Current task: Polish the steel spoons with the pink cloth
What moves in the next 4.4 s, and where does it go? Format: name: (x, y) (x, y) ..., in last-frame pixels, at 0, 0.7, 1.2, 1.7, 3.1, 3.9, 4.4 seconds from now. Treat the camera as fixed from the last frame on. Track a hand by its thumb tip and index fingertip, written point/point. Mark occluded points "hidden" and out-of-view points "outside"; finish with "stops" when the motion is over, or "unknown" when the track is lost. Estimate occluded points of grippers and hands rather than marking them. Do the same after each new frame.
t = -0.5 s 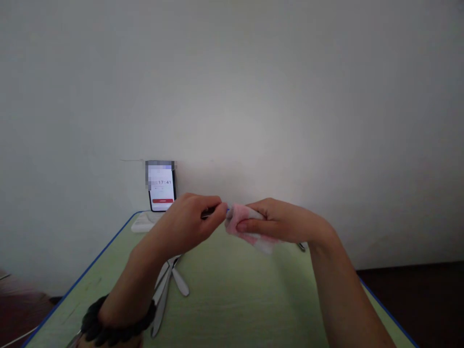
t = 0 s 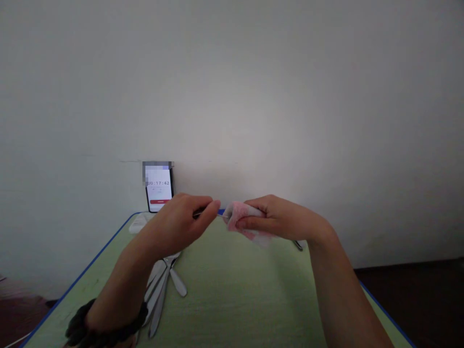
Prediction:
steel spoon: (223, 216) (224, 215) (226, 216) (226, 208) (232, 230) (219, 228) (230, 223)
pink and white cloth: (245, 220) (246, 220) (256, 222) (249, 220) (257, 238) (250, 243) (272, 229)
left hand: (219, 204)/(200, 223) (220, 204)/(201, 222) (217, 203)/(197, 219) (224, 196)/(217, 205) (231, 222)/(209, 248) (237, 228)/(216, 245) (223, 220)/(204, 238)
right hand: (238, 223)/(240, 229) (237, 222)/(237, 226) (246, 222)/(246, 227) (237, 216)/(241, 226) (248, 243)/(246, 243) (233, 241)/(233, 249) (255, 230)/(257, 237)

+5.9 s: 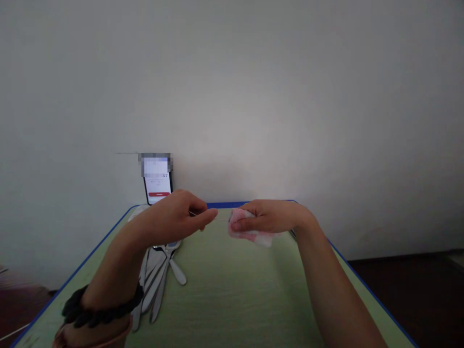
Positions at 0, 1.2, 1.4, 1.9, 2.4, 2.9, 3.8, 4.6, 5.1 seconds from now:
steel spoon: (223, 219) (223, 215) (223, 214) (224, 216) (224, 217) (227, 216) (228, 210) (215, 190) (199, 172)
pink and white cloth: (249, 227) (260, 218) (259, 218) (258, 222) (257, 222) (254, 223) (259, 217) (249, 206) (239, 201)
left hand: (220, 214)/(198, 232) (214, 213)/(201, 233) (212, 212)/(203, 230) (211, 213)/(205, 229) (212, 212)/(206, 229) (222, 206)/(217, 218) (221, 209)/(211, 214) (201, 177)/(188, 152) (203, 164)/(210, 171)
right hand: (231, 229)/(241, 237) (245, 218)/(247, 225) (243, 218)/(246, 225) (242, 220)/(246, 229) (240, 222)/(248, 230) (237, 225)/(247, 231) (243, 217)/(248, 224) (236, 201)/(239, 211) (227, 192)/(232, 204)

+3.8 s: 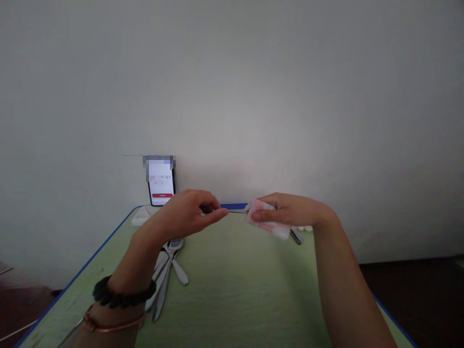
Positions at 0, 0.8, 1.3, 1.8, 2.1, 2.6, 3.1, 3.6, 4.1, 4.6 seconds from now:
steel spoon: (235, 212) (223, 191) (207, 174) (224, 189) (224, 193) (221, 196) (219, 199) (221, 202) (225, 210) (219, 189)
pink and white cloth: (266, 218) (257, 208) (247, 203) (247, 179) (245, 180) (242, 181) (233, 179) (237, 176) (255, 219) (244, 178)
left hand: (228, 210)/(217, 216) (209, 178)/(196, 154) (211, 166)/(218, 172) (231, 181)/(232, 200) (231, 184)/(229, 204) (231, 186)/(227, 206) (227, 193)/(224, 210) (222, 208)/(219, 222) (215, 208)/(203, 226) (206, 189)/(198, 209)
right hand: (250, 218)/(255, 225) (244, 203)/(246, 213) (235, 194)/(239, 206) (255, 167)/(252, 163) (253, 172)/(255, 167) (252, 168)/(250, 168) (237, 174)/(238, 171) (236, 173)/(238, 174) (250, 214)/(248, 219) (240, 173)/(232, 174)

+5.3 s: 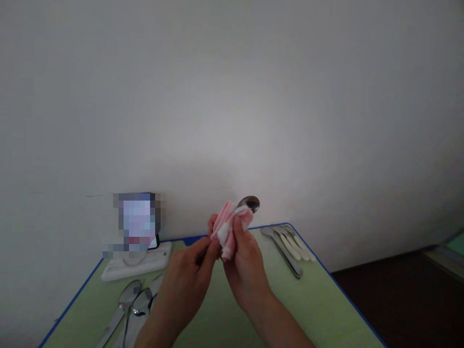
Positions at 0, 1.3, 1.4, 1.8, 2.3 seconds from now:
steel spoon: (226, 230) (225, 301) (223, 323) (221, 305) (222, 255)
pink and white cloth: (230, 226) (262, 300) (258, 337) (255, 307) (260, 219)
left hand: (220, 242)/(219, 261) (211, 306)/(213, 303) (217, 321)/(219, 317) (209, 302)/(207, 306) (208, 268)/(209, 261)
right hand: (239, 214)/(218, 216) (249, 296)/(249, 308) (245, 334)/(245, 338) (247, 308)/(244, 310) (267, 208)/(247, 204)

